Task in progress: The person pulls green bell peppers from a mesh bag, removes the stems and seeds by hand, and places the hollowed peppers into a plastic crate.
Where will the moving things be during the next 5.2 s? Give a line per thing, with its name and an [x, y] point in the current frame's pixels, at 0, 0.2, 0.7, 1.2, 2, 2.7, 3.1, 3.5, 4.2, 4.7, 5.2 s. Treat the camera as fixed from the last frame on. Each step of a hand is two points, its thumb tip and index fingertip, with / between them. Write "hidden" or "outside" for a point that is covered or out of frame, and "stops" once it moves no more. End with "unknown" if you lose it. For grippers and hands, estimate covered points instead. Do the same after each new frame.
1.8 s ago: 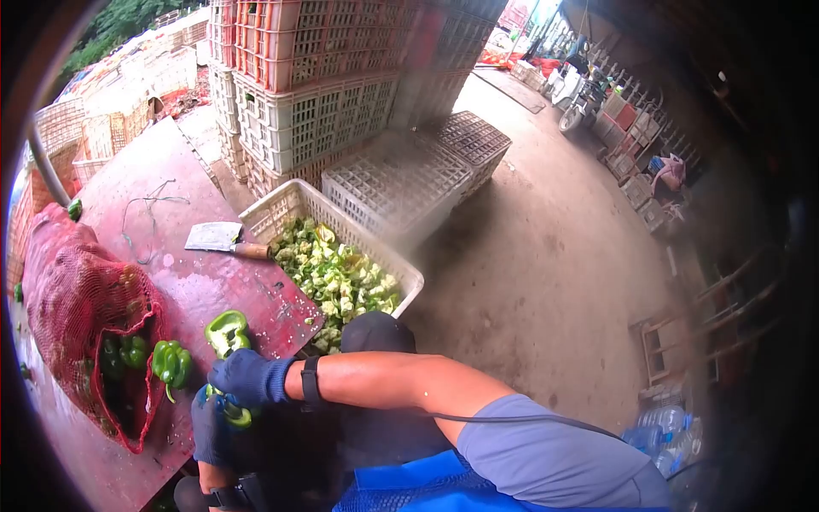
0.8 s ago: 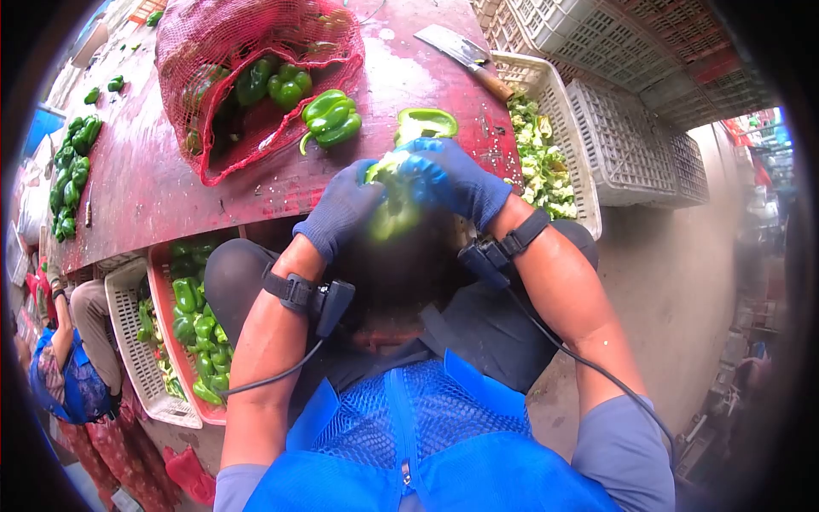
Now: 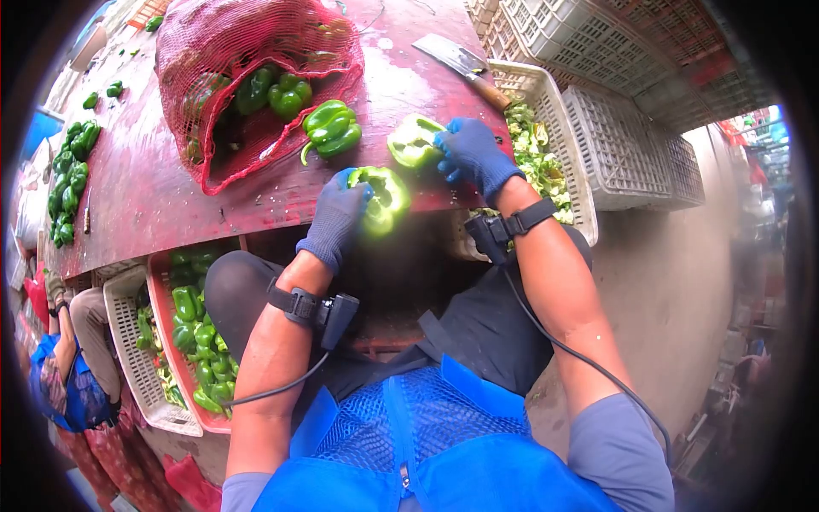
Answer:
green bell pepper half: [381, 200] [380, 200] [388, 206] [398, 205] [405, 211] [424, 224] [433, 229] [434, 228] [424, 210] [161, 284] [162, 283]
green bell pepper half: [416, 142] [408, 150] [387, 177] [394, 176] [398, 175] [417, 195] [432, 200] [435, 195] [411, 185] [139, 281] [156, 282]
left hand: [363, 184]/[367, 178] [371, 173]/[372, 169] [394, 190]/[388, 173] [414, 191]/[402, 172] [406, 188]/[399, 166] [413, 212]/[414, 164] [422, 212]/[422, 167] [426, 203]/[425, 168] [414, 193]/[404, 176] [147, 290]/[129, 272] [182, 283]/[152, 277]
right hand: [434, 135]/[438, 140] [435, 148]/[435, 159] [413, 190]/[403, 153] [415, 179]/[407, 152] [411, 182]/[412, 159] [430, 212]/[419, 168] [441, 220]/[440, 176] [440, 222]/[449, 184] [498, 157]/[522, 151] [503, 153]/[516, 129] [454, 165]/[458, 141]

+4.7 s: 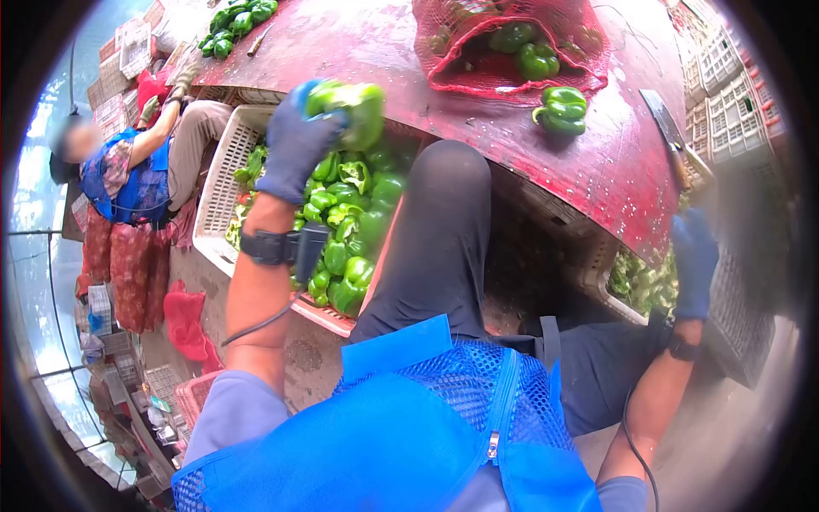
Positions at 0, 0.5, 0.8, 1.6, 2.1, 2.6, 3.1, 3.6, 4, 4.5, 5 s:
green bell pepper half: [356, 118] [312, 132] hidden hidden hidden hidden hidden hidden hidden hidden hidden
green bell pepper half: [333, 101] [306, 129] hidden hidden hidden hidden hidden hidden hidden hidden hidden
green bell pepper with curved stem: [562, 111] [562, 111] [562, 111] [563, 107] [567, 152] [554, 165] [556, 148] [533, 129] [575, 144] [576, 156] [569, 160]
left hand: [340, 112]/[326, 87] [332, 145]/[306, 121] [337, 141]/[316, 120] [362, 93]/[348, 72] [588, 157]/[567, 120] [549, 150]/[550, 150] [543, 132]/[549, 119] [534, 122]/[538, 102] [589, 143]/[579, 114] [577, 160]/[578, 150] [583, 167]/[579, 154]
right hand: [675, 220]/[691, 210] [640, 204]/[650, 189] [622, 186]/[630, 170] [560, 98]/[575, 112] [569, 164]/[575, 148] [587, 174]/[589, 158] [592, 167]/[597, 167] [603, 153]/[614, 152] [577, 157]/[576, 167] [585, 166]/[602, 153] [586, 170]/[597, 156]

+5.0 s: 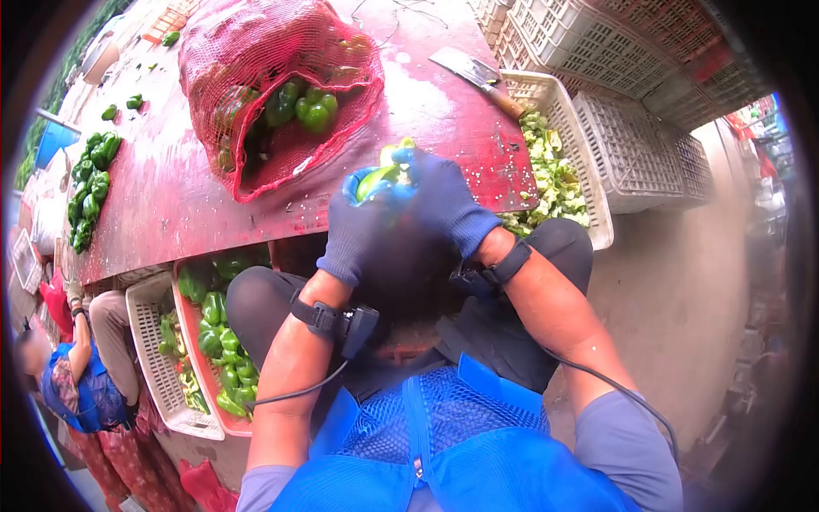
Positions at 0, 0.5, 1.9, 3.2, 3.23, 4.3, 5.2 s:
green bell pepper with curved stem: [379, 184] [339, 172] [388, 198] [388, 177] [388, 175] [419, 190] [222, 255]
left hand: [388, 187]/[382, 175] [343, 157]/[336, 151] [391, 200]/[378, 179] [391, 172]/[377, 168] [390, 173]/[376, 168] [408, 190]/[404, 166] [217, 266]/[203, 235]
right hand: [395, 186]/[399, 164] [423, 149]/[426, 156] [403, 197]/[403, 183] [404, 182]/[417, 170] [404, 182]/[417, 170] [449, 182]/[443, 175] [569, 174]/[576, 176]

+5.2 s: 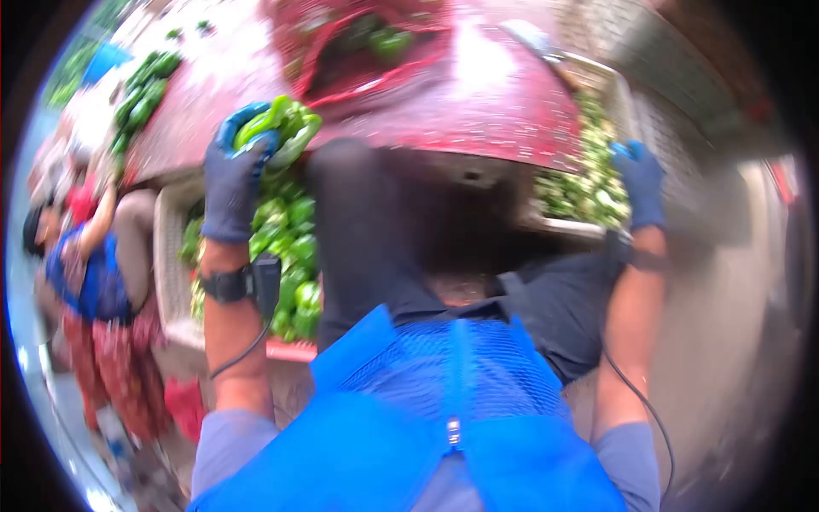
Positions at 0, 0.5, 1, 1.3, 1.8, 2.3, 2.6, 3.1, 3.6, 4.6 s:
green bell pepper with curved stem: [278, 129] [229, 212] hidden hidden hidden hidden hidden hidden hidden hidden
round green bell pepper: [390, 44] [390, 44] [390, 44] [390, 44] [390, 44] [390, 44] [394, 46] [419, 50] [437, 100] [448, 145]
blocky green bell pepper: [357, 33] [357, 33] [357, 33] [357, 33] [357, 33] [357, 33] [357, 33] [338, 75] [356, 73] [356, 73]
left hand: [270, 136]/[265, 109] [229, 217]/[207, 206] [295, 164]/[283, 155] [309, 167]/[297, 175] [309, 170]/[300, 169] [335, 77]/[325, 69] [386, 36]/[382, 48] [423, 45]/[413, 54] [437, 93]/[431, 97] [433, 132]/[454, 135]
right hand: [616, 149]/[622, 155] [563, 120]/[569, 110] [525, 117]/[529, 106] [509, 115]/[509, 103] [476, 103]/[484, 86] [472, 70]/[483, 59] [477, 94]/[486, 83] [472, 99]/[476, 84] [461, 89]/[469, 72] [435, 145]/[432, 116]

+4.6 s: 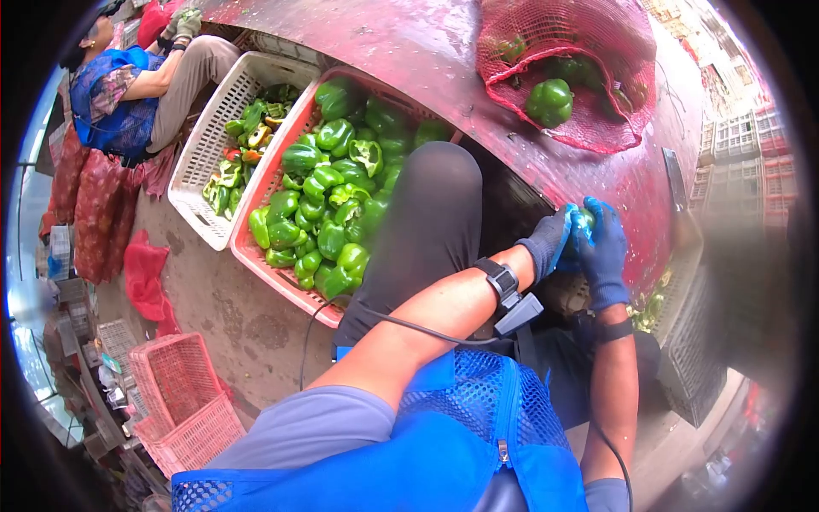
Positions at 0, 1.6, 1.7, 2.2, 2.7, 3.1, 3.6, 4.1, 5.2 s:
round green bell pepper: [580, 228] hidden hidden [575, 232] [605, 240] [609, 247] [614, 229] [611, 233] [604, 239]
left hand: [577, 208]/[589, 223] [586, 223]/[588, 218] [589, 225]/[589, 214] [572, 212]/[593, 222] [610, 227]/[602, 231] [620, 237]/[618, 233] [622, 212]/[620, 225] [614, 231]/[612, 231] [571, 278]/[586, 244]
right hand: [577, 225]/[591, 200] [561, 186]/[575, 191] [559, 183]/[573, 188] [593, 214]/[596, 200] [589, 259]/[617, 209] [603, 256]/[626, 222] [601, 236]/[619, 212] [627, 210]/[622, 205] [634, 215]/[606, 213]

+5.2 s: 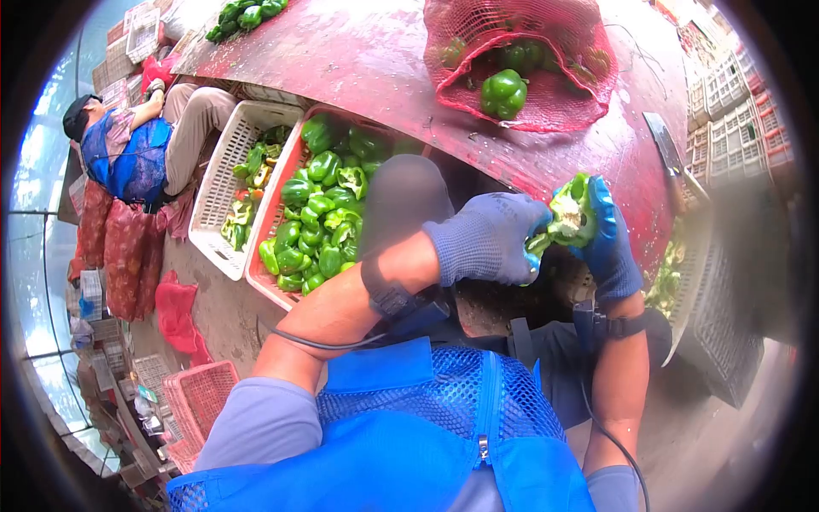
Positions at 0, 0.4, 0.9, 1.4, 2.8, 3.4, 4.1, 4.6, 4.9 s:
round green bell pepper: [568, 215] [560, 225] [588, 209] [579, 205] [587, 196] [578, 191] [566, 220] [561, 231] [565, 236]
left hand: [529, 260]/[543, 224] [488, 249]/[506, 207] [350, 116]/[319, 91] [374, 145]/[366, 140] [582, 211]/[578, 173] [586, 205]/[586, 181] [569, 217]/[563, 207] [559, 212]/[560, 206] [571, 219]/[571, 213]
right hand: [599, 183]/[570, 190] [588, 193]/[558, 196] [615, 180]/[582, 187] [604, 177]/[575, 189] [602, 205]/[599, 192] [587, 217]/[609, 186] [563, 229]/[581, 217] [562, 227]/[579, 216] [567, 233]/[582, 221]

